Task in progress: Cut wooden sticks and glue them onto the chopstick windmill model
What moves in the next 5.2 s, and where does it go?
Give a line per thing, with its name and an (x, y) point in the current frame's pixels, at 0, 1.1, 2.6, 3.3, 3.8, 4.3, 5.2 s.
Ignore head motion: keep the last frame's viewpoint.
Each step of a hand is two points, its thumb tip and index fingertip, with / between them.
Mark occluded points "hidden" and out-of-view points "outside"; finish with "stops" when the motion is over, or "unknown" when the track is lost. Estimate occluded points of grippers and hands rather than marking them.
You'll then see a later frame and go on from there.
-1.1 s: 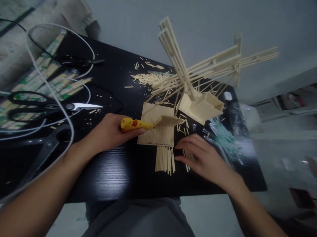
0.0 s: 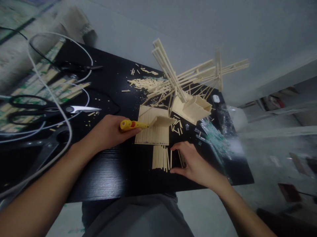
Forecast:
short wooden stick: (171, 159) (157, 126) (154, 126) (154, 123) stops
left hand: (138, 129)/(125, 134) (140, 131)/(126, 136) (139, 131)/(125, 135) (141, 130)/(125, 135) (141, 130)/(124, 135) (142, 129)/(129, 133) (139, 127)/(133, 131)
right hand: (171, 171)/(171, 153) (159, 128)/(159, 127) (157, 127)/(156, 126) (159, 125)/(157, 126) stops

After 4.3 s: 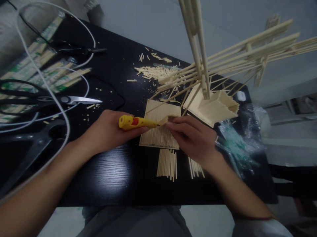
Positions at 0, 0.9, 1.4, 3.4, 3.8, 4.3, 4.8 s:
right hand: (170, 126)/(167, 128) (170, 126)/(169, 129) (171, 127)/(168, 130) (168, 123)/(168, 118) (165, 123)/(164, 118) (166, 122)/(164, 123) (166, 121)/(165, 123)

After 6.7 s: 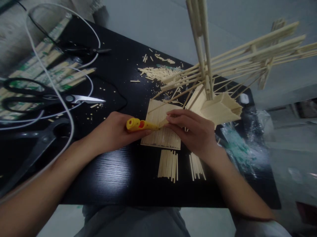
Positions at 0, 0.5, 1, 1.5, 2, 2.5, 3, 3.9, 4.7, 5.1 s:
short wooden stick: (177, 167) (177, 167) (177, 167) (177, 167) (177, 167) (177, 167) (178, 166) (189, 146) (169, 130) (166, 130)
left hand: (148, 132)/(132, 136) (147, 131)/(132, 136) (148, 130)/(131, 135) (147, 130)/(132, 135) (148, 132)/(134, 135) (147, 136)/(139, 137) (134, 135)/(133, 134) (145, 132)/(132, 135) stops
right hand: (168, 123)/(168, 124) (168, 123)/(168, 125) (168, 122)/(167, 124) (167, 123)/(168, 117) (167, 125)/(168, 121) (179, 172)/(178, 157) (179, 175)/(177, 155) (189, 148)/(193, 145) (172, 133)/(172, 134) (170, 132)/(170, 135)

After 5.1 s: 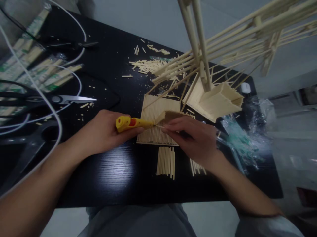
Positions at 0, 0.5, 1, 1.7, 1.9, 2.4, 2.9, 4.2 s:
short wooden stick: (160, 127) (158, 126) (155, 124) (155, 123) stops
right hand: (165, 129)/(165, 132) (163, 128)/(163, 130) (162, 124)/(162, 128) (165, 122)/(162, 127) (165, 123)/(161, 126) (164, 122)/(160, 121) (168, 120)/(162, 120) (168, 122)/(162, 123)

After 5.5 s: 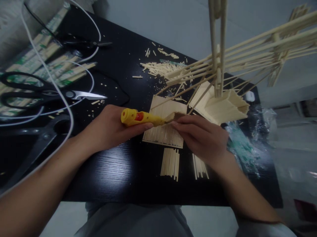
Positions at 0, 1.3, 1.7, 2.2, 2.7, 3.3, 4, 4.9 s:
yellow hot glue gun: (141, 118) (136, 109) (137, 111) (142, 117) (143, 120) (143, 121) stops
left hand: (150, 126)/(132, 131) (145, 117)/(142, 118) (150, 118)/(141, 120) (152, 124)/(140, 128) (152, 127)/(137, 131) (151, 129)/(135, 134) stops
right hand: (176, 126)/(173, 128) (175, 127)/(172, 126) (176, 126)/(172, 123) (175, 122)/(174, 122) (175, 123)/(172, 123) (175, 123)/(172, 125) (176, 123)/(173, 126) (193, 116)/(195, 118)

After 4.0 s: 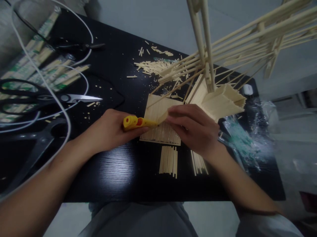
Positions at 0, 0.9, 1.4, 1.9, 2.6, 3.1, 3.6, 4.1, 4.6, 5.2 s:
yellow hot glue gun: (140, 122) (139, 123) (130, 117) (128, 112) (134, 115) (136, 122) (138, 123) (138, 121) (134, 117) (134, 113)
left hand: (145, 129)/(133, 134) (146, 130)/(132, 135) (142, 123)/(120, 132) (140, 118)/(127, 127) (145, 120)/(126, 128) (144, 130)/(125, 135) (144, 128)/(129, 133) (144, 128)/(130, 132) (140, 123)/(122, 131) (142, 119)/(131, 124)
right hand: (170, 121)/(167, 123) (187, 113)/(188, 114) (182, 114)/(184, 119) (168, 119)/(167, 116) (168, 118)/(166, 122) (168, 119)/(166, 122) (168, 119)/(168, 122) (168, 119)/(167, 122) (167, 118)/(167, 112) (180, 164)/(178, 150)

